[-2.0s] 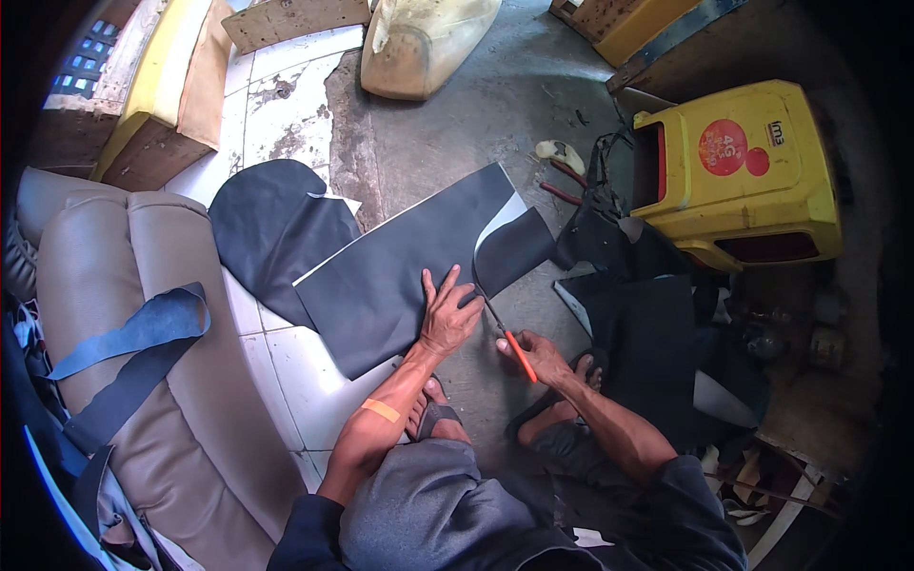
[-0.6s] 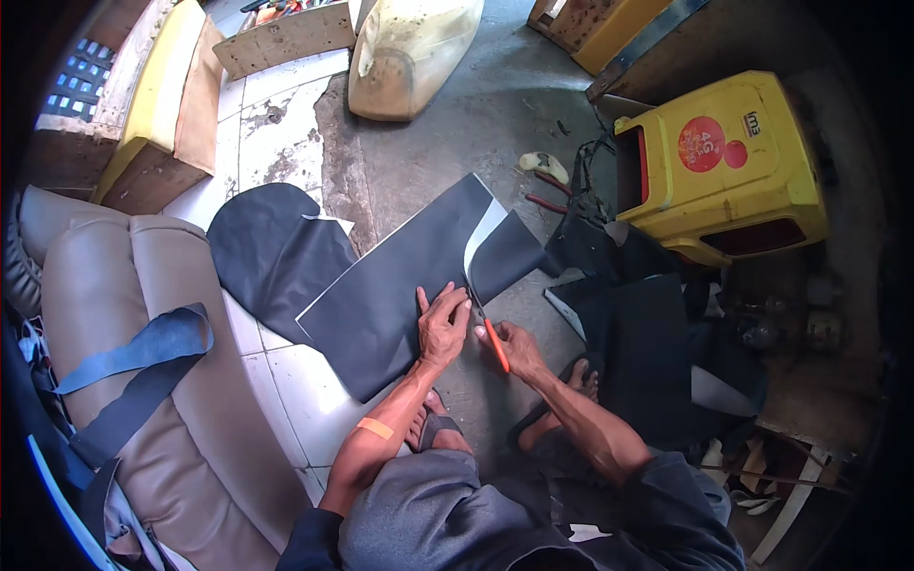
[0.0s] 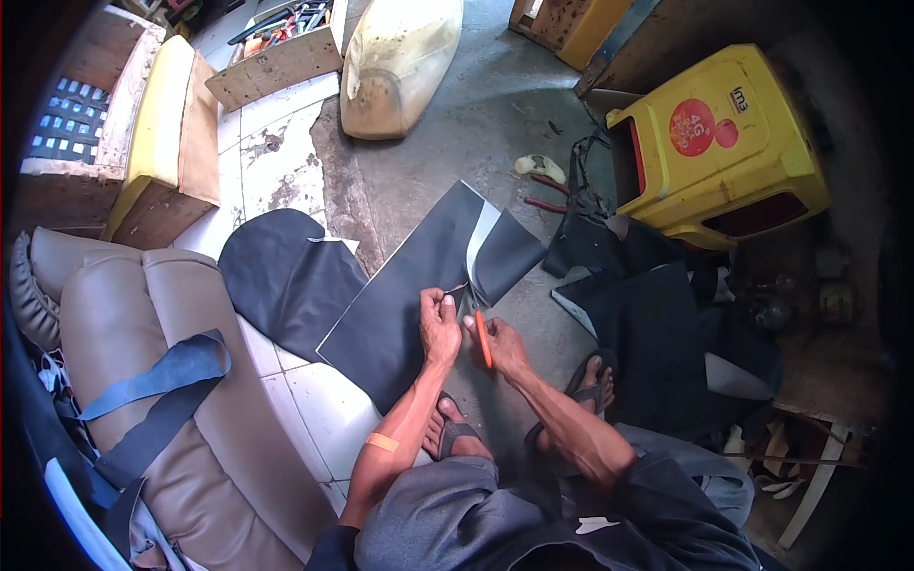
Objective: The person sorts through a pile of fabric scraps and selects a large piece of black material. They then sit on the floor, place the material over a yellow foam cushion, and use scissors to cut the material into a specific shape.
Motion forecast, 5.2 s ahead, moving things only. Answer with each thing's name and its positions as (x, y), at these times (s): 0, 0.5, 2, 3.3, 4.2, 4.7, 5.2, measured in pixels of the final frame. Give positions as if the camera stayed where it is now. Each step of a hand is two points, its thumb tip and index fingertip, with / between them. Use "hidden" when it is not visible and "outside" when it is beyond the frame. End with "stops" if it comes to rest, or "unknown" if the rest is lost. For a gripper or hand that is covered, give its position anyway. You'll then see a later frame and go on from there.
orange-handled scissors: (480, 323) (467, 308) (451, 287) (480, 254) (495, 241) (495, 229) (497, 211)
black vinyl sheet with grey backing: (400, 303) (399, 284) (401, 274) (405, 276) (404, 280) (398, 292) (400, 292)
left hand: (447, 297)/(444, 295) (426, 287)/(427, 286) (414, 287)/(420, 283) (416, 292)/(416, 287) (418, 298)/(418, 293) (425, 297)/(425, 294) (428, 297)/(428, 295)
right hand: (465, 320)/(485, 340) (453, 304)/(469, 329) (442, 275)/(447, 306) (469, 246)/(474, 275) (481, 231)/(488, 258) (483, 220)/(492, 245) (481, 206)/(496, 229)

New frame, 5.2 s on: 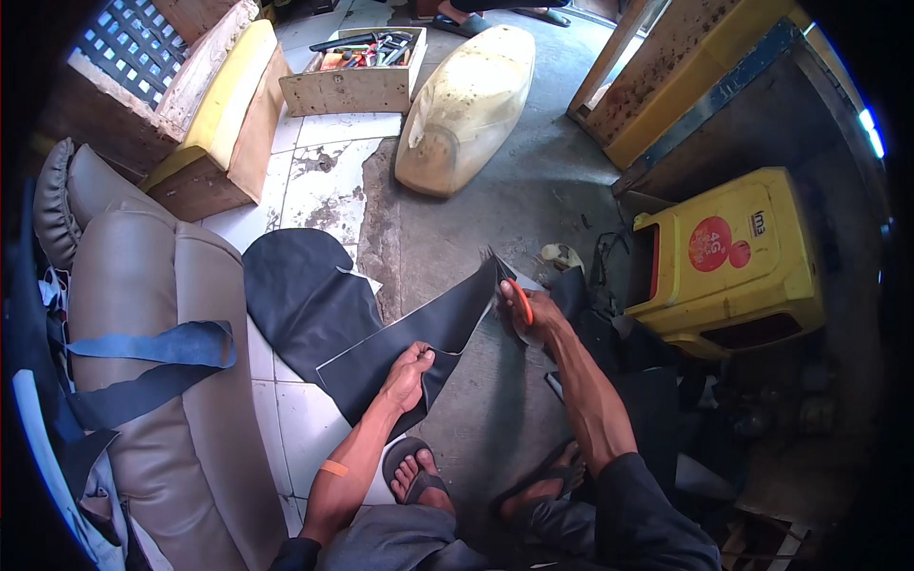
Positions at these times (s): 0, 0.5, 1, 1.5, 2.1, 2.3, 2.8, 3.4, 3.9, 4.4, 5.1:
orange-handled scissors: (516, 291) (611, 333) (487, 413) (485, 408) (517, 415) (538, 413) stops
black vinyl sheet with grey backing: (407, 343) (400, 353) (428, 342) (436, 336) (446, 335) (496, 336) (706, 361) (697, 413) (612, 387) (484, 157) (458, 199)
yellow foam seat cushion: (464, 111) (464, 111) (464, 111) (464, 111) (464, 111) (464, 111) (456, 117) (459, 296) (455, 310) stops
grey-backed vinyl offcut: (554, 293) (583, 332) (601, 321) stops
left hand: (432, 354)/(432, 352) (472, 355)/(469, 353) (489, 373)/(490, 368) (486, 375)/(489, 368) (488, 369)/(488, 364) (511, 391)/(512, 385) (433, 200)/(430, 203) (468, 486)/(479, 508) (511, 423)/(541, 390) (315, 16)/(330, 21) (345, 267)/(351, 261)
right hand: (502, 283)/(509, 307) (602, 327)/(612, 341) (480, 407)/(493, 425) (479, 402)/(486, 424) (510, 418)/(528, 415) (532, 402)/(546, 381) (732, 350)/(716, 341) (734, 360)/(726, 348) (633, 304)/(603, 311) (613, 101)/(614, 98) (506, 266)/(505, 252)

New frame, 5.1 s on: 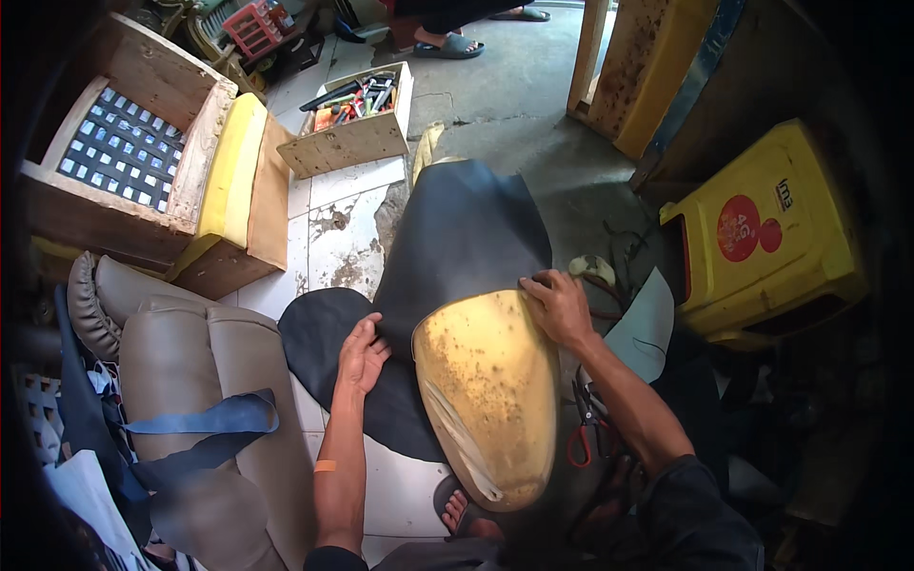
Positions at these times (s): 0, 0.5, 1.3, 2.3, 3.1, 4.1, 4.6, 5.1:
black vinyl sheet with grey backing: (460, 240) (449, 238) (456, 219) (437, 222) stops
rounded black vinyl piece: (336, 364) (336, 364) (336, 364) (347, 374) (500, 490) (484, 374) (472, 379) (478, 371)
left hand: (371, 320)/(377, 313) (377, 301)/(386, 304) (389, 313)/(378, 299) (331, 373)/(322, 366) (516, 487)/(515, 454) (400, 346)/(393, 338) (391, 371)/(392, 357) (394, 322)/(399, 316)
right hand: (530, 292)/(526, 277) (527, 232)/(529, 251) (535, 246)/(546, 249) (560, 326)/(564, 312) (515, 445)/(508, 402) (552, 313)/(556, 307) (569, 319)/(567, 313) (551, 287)/(558, 288)

